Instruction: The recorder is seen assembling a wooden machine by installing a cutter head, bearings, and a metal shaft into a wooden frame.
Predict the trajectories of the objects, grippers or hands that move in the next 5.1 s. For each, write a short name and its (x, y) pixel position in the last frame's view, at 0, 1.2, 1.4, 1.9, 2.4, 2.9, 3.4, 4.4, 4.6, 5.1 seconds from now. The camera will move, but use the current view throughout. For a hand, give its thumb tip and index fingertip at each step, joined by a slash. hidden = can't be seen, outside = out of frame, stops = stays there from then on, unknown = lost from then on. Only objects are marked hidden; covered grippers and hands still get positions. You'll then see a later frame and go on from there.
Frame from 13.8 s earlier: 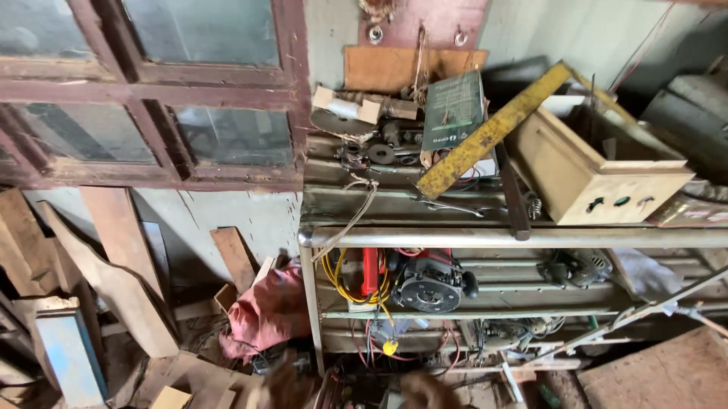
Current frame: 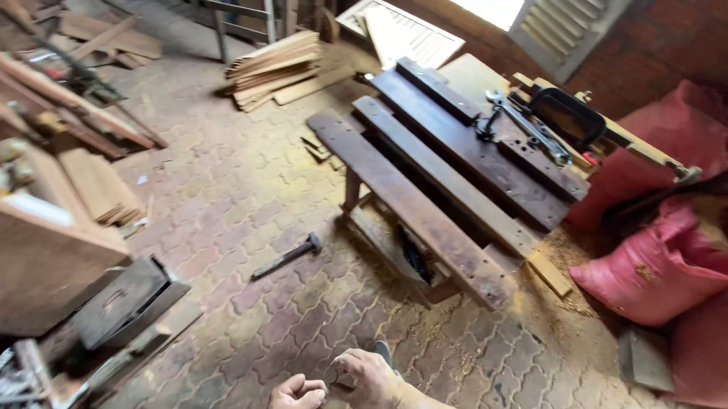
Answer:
round metal bearing disc: (485, 132) (485, 132) (485, 132) (488, 132) (500, 114) (519, 110) (524, 124) (517, 134) (517, 127) (500, 109)
left hand: (326, 389)/(323, 388) (417, 152)/(416, 155) (415, 152)/(414, 155) (415, 148)/(414, 153) (419, 142)/(416, 145) (502, 100)/(497, 103) (498, 107)/(498, 110) (492, 109)/(490, 111) (476, 107)/(471, 108) (405, 124)/(395, 118)
right hand: (336, 395)/(335, 370) (441, 150)/(449, 146) (474, 141)/(486, 134) (474, 134)/(498, 122) (491, 115)/(510, 105) (522, 103)/(517, 107) (527, 117)/(523, 122) (519, 127)/(518, 132) (510, 122)/(521, 123) (491, 117)/(504, 99)

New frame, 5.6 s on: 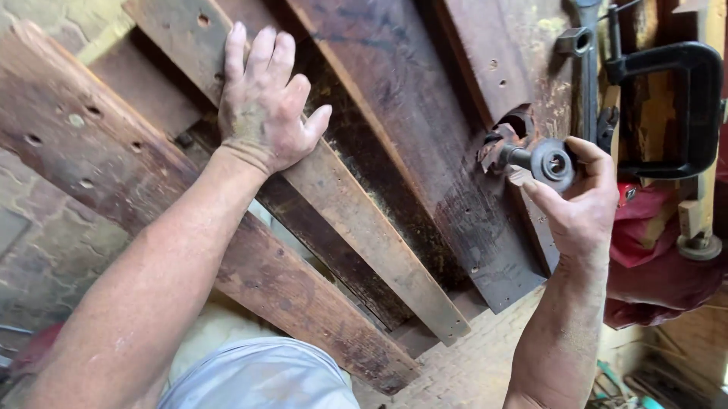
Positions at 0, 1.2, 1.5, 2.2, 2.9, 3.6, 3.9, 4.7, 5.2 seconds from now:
round metal bearing disc: (553, 165) (540, 163) (522, 158) (510, 150) (513, 148) (534, 157) (521, 149) (515, 152) (515, 152)
right hand: (519, 184)/(567, 144) (509, 182)/(552, 135) (500, 180)/(538, 133) (497, 152)/(516, 143) (504, 158)/(521, 144) (508, 160)/(519, 152) (504, 162)/(517, 152) (428, 341)/(422, 345) (432, 341)/(424, 347)

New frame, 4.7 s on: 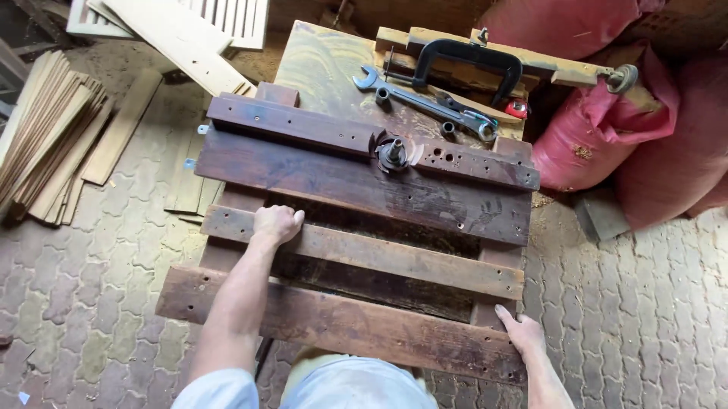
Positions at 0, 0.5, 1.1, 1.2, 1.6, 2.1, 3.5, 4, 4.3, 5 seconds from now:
dark metal spacer sleeve: (448, 128) (448, 128) (448, 128) (448, 128) (448, 128) (448, 128) (448, 128) (446, 126) (416, 136) (393, 144)
left hand: (302, 213)/(290, 225) (305, 221)/(295, 233) (306, 219)/(293, 231) (306, 217)/(293, 230) (306, 216)/(293, 228) (301, 206)/(292, 211) (233, 137)/(223, 147) stops
right hand: (499, 307)/(513, 322) (506, 307)/(520, 324) (495, 302)/(501, 297) (493, 303)/(498, 298) (492, 303)/(499, 301) (507, 293)/(506, 290) (519, 188)/(541, 189) (436, 126)/(444, 114) (403, 130)/(405, 114) (405, 125)/(407, 100)

